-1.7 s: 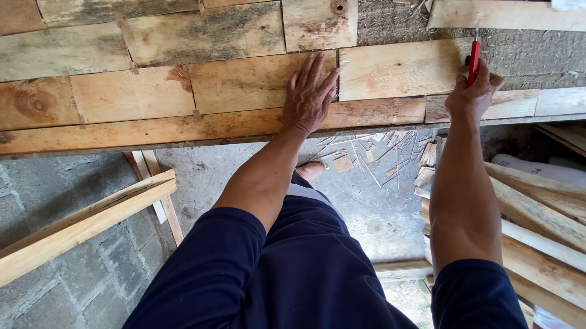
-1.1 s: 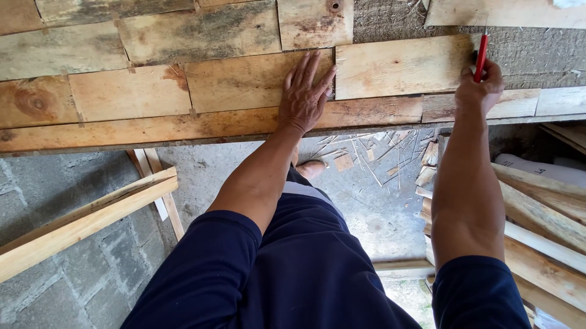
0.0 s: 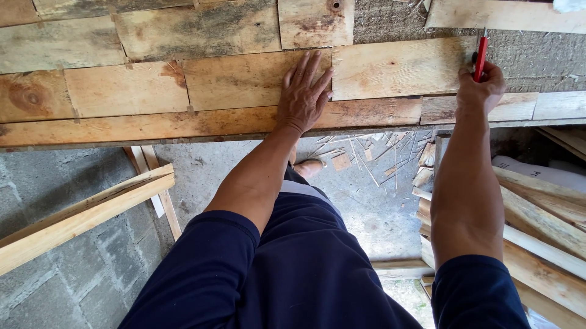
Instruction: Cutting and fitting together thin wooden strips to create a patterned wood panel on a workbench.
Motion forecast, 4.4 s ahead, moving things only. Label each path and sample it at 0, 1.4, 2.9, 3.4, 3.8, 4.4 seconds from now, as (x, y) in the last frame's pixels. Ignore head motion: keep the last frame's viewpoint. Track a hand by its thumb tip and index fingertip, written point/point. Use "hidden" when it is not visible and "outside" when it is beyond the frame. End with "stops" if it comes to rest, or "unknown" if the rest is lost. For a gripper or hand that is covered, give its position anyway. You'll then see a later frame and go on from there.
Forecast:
red utility knife: (481, 57) (486, 64) (383, 73) (388, 106) (397, 156) (445, 152)
short wide pale wood piece: (403, 69) (404, 74) (412, 87) stops
left hand: (331, 91)/(334, 66) (335, 94)/(340, 69) (337, 94)/(338, 64) (341, 98)/(333, 65) (344, 97)/(329, 61) outside
right hand: (461, 70)/(474, 64) (465, 79)/(473, 79) (381, 90)/(383, 80) (383, 116)/(387, 113) (388, 164)/(391, 157) (436, 160)/(440, 151)

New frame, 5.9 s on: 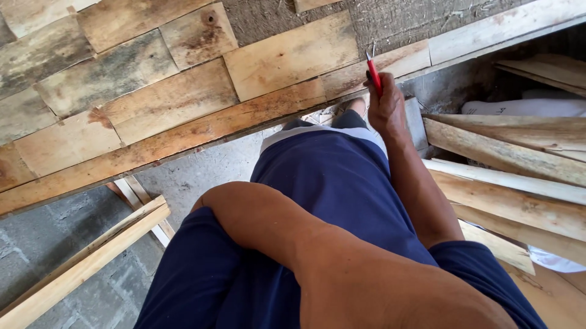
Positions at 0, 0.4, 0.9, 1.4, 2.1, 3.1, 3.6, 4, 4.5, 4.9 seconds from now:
red utility knife: (374, 74) (415, 27) (420, 16) (432, 22) stops
long narrow pale wood strip: (316, 4) (316, 4) (316, 4) outside outside outside outside outside outside outside
left hand: (394, 319)/(452, 310) (506, 191)/(496, 175) (299, 93)/(301, 98) (304, 97)/(307, 99) (307, 95)/(309, 97) (317, 89)/(317, 92) (342, 72)/(331, 73) (372, 67)/(364, 16) (382, 97)/(367, 67) (367, 115)/(352, 91)
right hand: (371, 84)/(373, 76) (426, 32)/(435, 20) (445, 10)/outside outside outside outside outside outside/(425, 8) (430, 27)/outside outside

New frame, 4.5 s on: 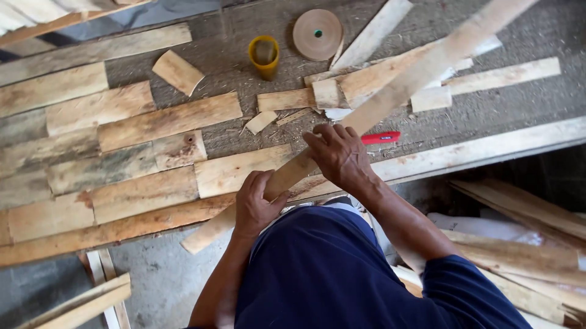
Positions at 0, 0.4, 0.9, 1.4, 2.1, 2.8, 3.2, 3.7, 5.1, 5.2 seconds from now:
long narrow pale wood strip: (380, 106) (400, 108) (315, 129) (141, 207) outside outside outside outside outside outside
left hand: (287, 193)/(274, 172) (281, 205)/(268, 186) (249, 224)/(224, 215) (159, 285)/(132, 278) outside outside outside outside outside outside
right hand: (311, 153)/(306, 137) (391, 117)/(450, 102) (312, 146)/(309, 139) (198, 267)/(193, 268) (104, 318)/(93, 311) outside/(19, 328) (24, 324)/(25, 320) (26, 315)/(29, 308) (7, 286)/(11, 278) outside

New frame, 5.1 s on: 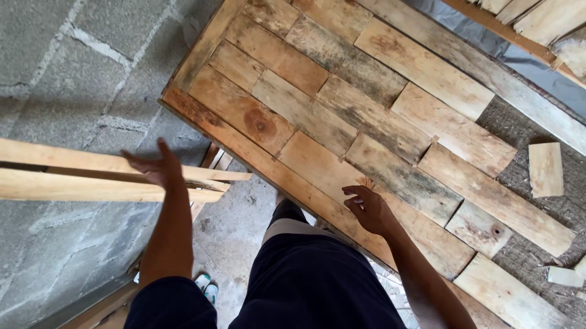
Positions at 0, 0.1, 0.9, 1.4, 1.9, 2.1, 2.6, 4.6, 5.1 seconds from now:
left hand: (161, 139)/(119, 151) (199, 112)/(158, 107) (263, 54)/(239, 28) (263, 46)/(239, 23) (262, 38)/(236, 13) (262, 37)/(237, 12) (259, 36)/(235, 12) (270, 55)/(250, 30) (269, 56)/(253, 30)
right hand: (348, 202)/(345, 190) (346, 179)/(343, 168) outside unknown

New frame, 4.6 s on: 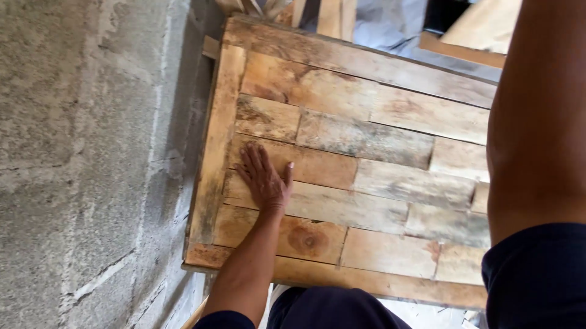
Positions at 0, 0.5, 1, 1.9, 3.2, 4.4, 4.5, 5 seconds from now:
long dark-stained wood strip: hidden hidden (485, 211) (418, 221) (516, 246) (529, 259) (523, 257) (496, 252)
left hand: (291, 163)/(259, 146) (295, 167)/(264, 146) (398, 201)/(396, 189) (396, 221)/(391, 222) (514, 268)/(509, 261) (471, 237)/(472, 230) (465, 230)/(464, 222) (507, 215)/(499, 205)

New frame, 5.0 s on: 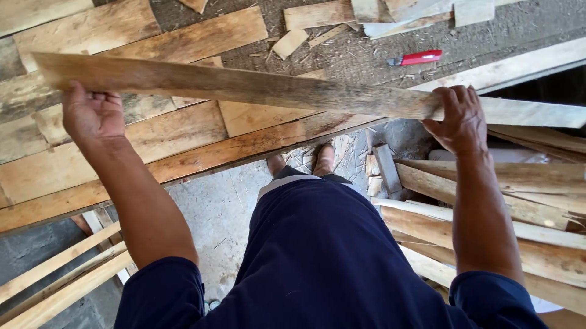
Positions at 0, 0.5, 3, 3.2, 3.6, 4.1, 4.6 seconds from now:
long dark-stained wood strip: (320, 93) (379, 45) outside outside outside outside outside
left hand: (73, 80)/(77, 73) (161, 92)/(175, 86) outside outside outside outside outside
right hand: (422, 121)/(437, 92) (417, 110)/(447, 74) unknown

